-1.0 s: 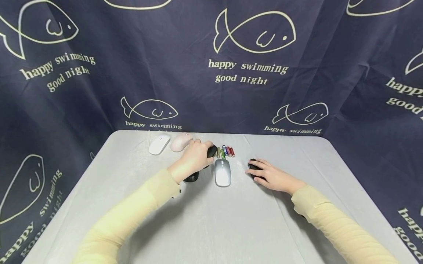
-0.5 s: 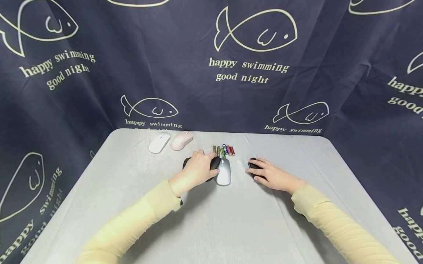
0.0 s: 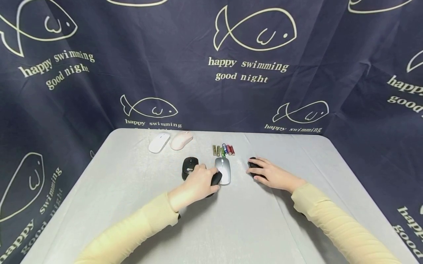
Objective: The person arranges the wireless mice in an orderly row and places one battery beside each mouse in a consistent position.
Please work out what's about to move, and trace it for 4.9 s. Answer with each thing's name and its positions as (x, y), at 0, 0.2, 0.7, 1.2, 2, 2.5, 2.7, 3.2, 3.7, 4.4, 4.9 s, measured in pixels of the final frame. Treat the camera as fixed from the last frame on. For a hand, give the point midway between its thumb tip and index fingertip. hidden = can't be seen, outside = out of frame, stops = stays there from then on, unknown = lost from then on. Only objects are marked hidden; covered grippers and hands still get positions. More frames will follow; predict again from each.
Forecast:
black wireless mouse: (213, 180) (214, 187) (217, 197) (217, 198) (215, 200) (215, 200) (215, 201) (211, 198) (200, 195) (191, 200) (190, 203)
left hand: (222, 180) (223, 187) (226, 197) (227, 199) (220, 206) (221, 206) (222, 205) (217, 202) (207, 200) (198, 205) (197, 207)

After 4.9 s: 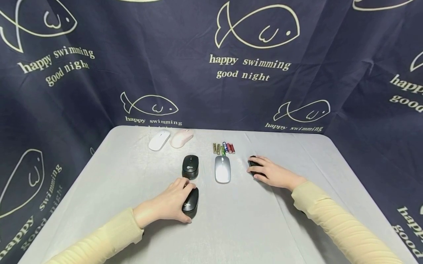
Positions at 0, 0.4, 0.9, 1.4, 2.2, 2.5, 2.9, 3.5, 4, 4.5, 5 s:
left hand: (197, 206) (197, 206) (196, 207) (196, 202) (196, 169) (196, 159) (196, 148) (193, 137) stops

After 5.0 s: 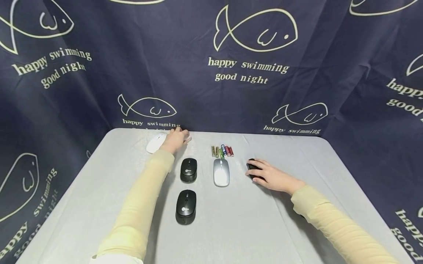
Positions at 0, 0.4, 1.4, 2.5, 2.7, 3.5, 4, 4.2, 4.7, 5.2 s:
pink wireless mouse: (182, 139) (182, 139) (182, 139) (185, 139) (188, 141) (198, 153) (206, 164) (209, 170) (218, 188) (221, 200)
left hand: (192, 138) (193, 138) (193, 136) (197, 137) (199, 138) (209, 151) (215, 165) (220, 172) (228, 190) (232, 201)

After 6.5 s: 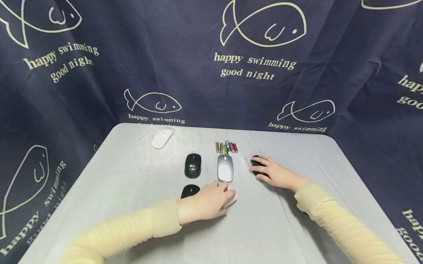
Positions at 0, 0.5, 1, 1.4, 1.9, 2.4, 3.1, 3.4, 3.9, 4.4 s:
left hand: (234, 206) (227, 209) (226, 210) (226, 209) (229, 211) (235, 209) (238, 204) stops

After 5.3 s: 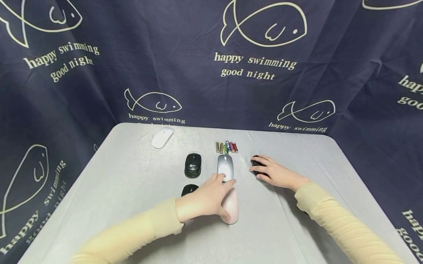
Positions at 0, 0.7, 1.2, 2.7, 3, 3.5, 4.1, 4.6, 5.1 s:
left hand: (237, 200) (216, 163) (201, 143) (173, 130) (173, 132) (174, 134) (174, 134) (175, 133) (177, 131)

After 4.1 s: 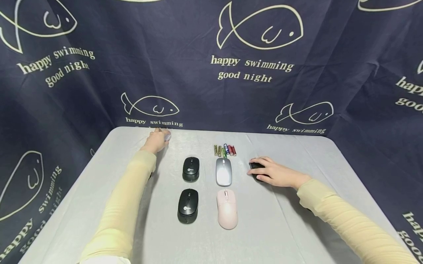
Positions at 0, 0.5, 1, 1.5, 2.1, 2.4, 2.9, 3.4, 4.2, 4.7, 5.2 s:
white wireless mouse: (162, 139) (162, 138) (164, 136) (163, 136) (167, 136) (171, 137) (182, 141) (195, 149) (221, 164) (239, 177) (248, 188)
left hand: (172, 137) (173, 136) (175, 134) (174, 133) (179, 133) (183, 133) (195, 138) (207, 148) (234, 164) (252, 179) (264, 190)

